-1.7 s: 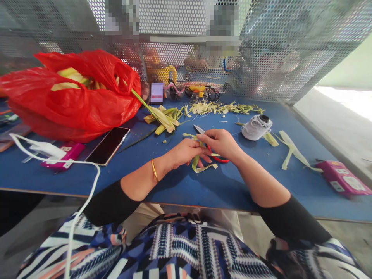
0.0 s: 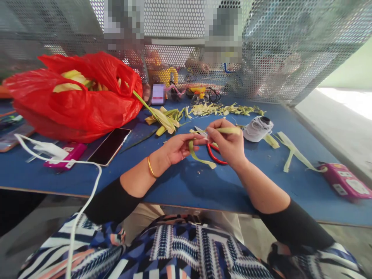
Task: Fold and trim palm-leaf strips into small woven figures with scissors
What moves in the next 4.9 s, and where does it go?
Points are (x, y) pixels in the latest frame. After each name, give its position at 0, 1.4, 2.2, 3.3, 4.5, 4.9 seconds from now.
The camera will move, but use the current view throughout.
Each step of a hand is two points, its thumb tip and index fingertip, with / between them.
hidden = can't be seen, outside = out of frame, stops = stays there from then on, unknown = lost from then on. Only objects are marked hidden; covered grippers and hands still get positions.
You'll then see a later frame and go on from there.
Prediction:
folded palm-leaf strip figure: (195, 143) (200, 138) (194, 135) (202, 142) (197, 142) (195, 140)
left hand: (196, 137)/(202, 139) (196, 135)/(203, 139) (184, 129)/(192, 130) (205, 142)/(205, 144) (198, 133)/(196, 135) (199, 133)/(195, 135)
right hand: (207, 129)/(208, 135) (205, 130)/(206, 140) (200, 134)/(200, 132) (204, 132)/(204, 142) (202, 144)/(199, 140) (203, 134)/(209, 144)

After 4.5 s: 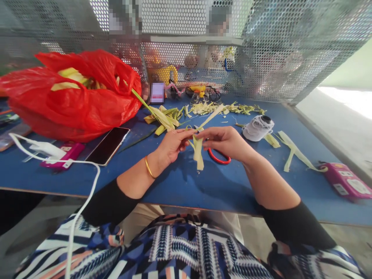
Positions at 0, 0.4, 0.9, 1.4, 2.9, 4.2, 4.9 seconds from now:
left hand: (198, 133)/(196, 134) (199, 132)/(195, 134) (199, 133)/(197, 137) (197, 137)/(198, 140) (196, 142)/(196, 143) (197, 137)/(199, 139) (199, 148)/(202, 153)
right hand: (202, 144)/(199, 140) (203, 134)/(209, 143) (203, 135)/(209, 141) (205, 142)/(209, 145) (197, 140)/(193, 143) (203, 138)/(199, 141) (200, 138)/(198, 143)

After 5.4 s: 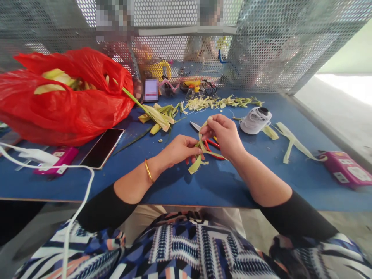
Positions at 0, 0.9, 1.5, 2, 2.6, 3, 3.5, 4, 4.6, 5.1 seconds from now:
folded palm-leaf strip figure: (201, 149) (204, 151) (200, 142) (196, 136) (189, 132) (187, 136) (193, 138) (191, 138) (198, 143) (195, 146)
left hand: (204, 153)/(205, 156) (211, 148)/(206, 155) (202, 134)/(202, 142) (197, 129)/(198, 135) (191, 122)/(192, 128) (192, 123)/(191, 130) (196, 129)/(192, 131) (195, 129)/(193, 129) (203, 148)/(203, 145) (204, 141)/(200, 149)
right hand: (203, 118)/(208, 125) (201, 121)/(200, 125) (206, 124)/(205, 131) (205, 121)/(204, 125) (194, 143)/(197, 150) (190, 147)/(200, 154) (190, 136)/(198, 143) (190, 132)/(198, 139) (196, 126)/(207, 133) (196, 129)/(200, 131)

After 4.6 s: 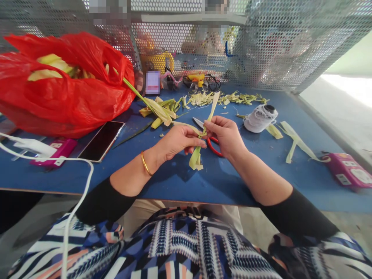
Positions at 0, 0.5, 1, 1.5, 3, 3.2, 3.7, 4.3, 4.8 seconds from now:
folded palm-leaf strip figure: (201, 139) (198, 143) (199, 143) (200, 144) (201, 145) (204, 144) (199, 130) (198, 125) (198, 127)
left hand: (207, 144)/(206, 142) (207, 137)/(203, 145) (210, 142)/(208, 151) (214, 145)/(205, 157) (208, 137)/(208, 145) (209, 139)/(208, 146) (198, 127)/(202, 126) (198, 128)/(200, 123) (196, 128)/(199, 124)
right hand: (201, 121)/(210, 129) (199, 124)/(204, 127) (195, 133)/(202, 135) (194, 131)/(201, 134) (197, 129)/(202, 133) (198, 126)/(205, 130) (197, 121)/(206, 126) (208, 131)/(202, 133) (202, 133)/(199, 138)

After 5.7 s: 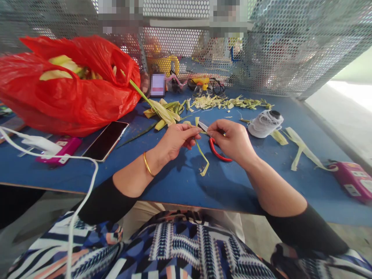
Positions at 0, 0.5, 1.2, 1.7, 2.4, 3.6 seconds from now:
folded palm-leaf strip figure: (198, 136) (198, 134) (200, 135) (200, 134) (202, 141) (205, 139)
left hand: (204, 129)/(199, 133) (203, 128)/(201, 131) (200, 131)/(203, 128) (201, 134)/(202, 129) (206, 136)/(203, 138) (206, 132)/(209, 137)
right hand: (210, 132)/(210, 137) (208, 134)/(208, 137) (202, 134)/(207, 142) (203, 141)/(208, 150) (208, 130)/(208, 136) (220, 116)/(218, 122)

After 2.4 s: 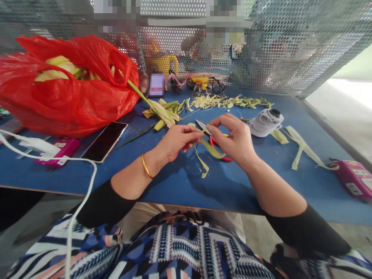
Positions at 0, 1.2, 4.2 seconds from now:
right hand: (208, 129)/(208, 136) (219, 116)/(217, 121) (158, 232)/(163, 245)

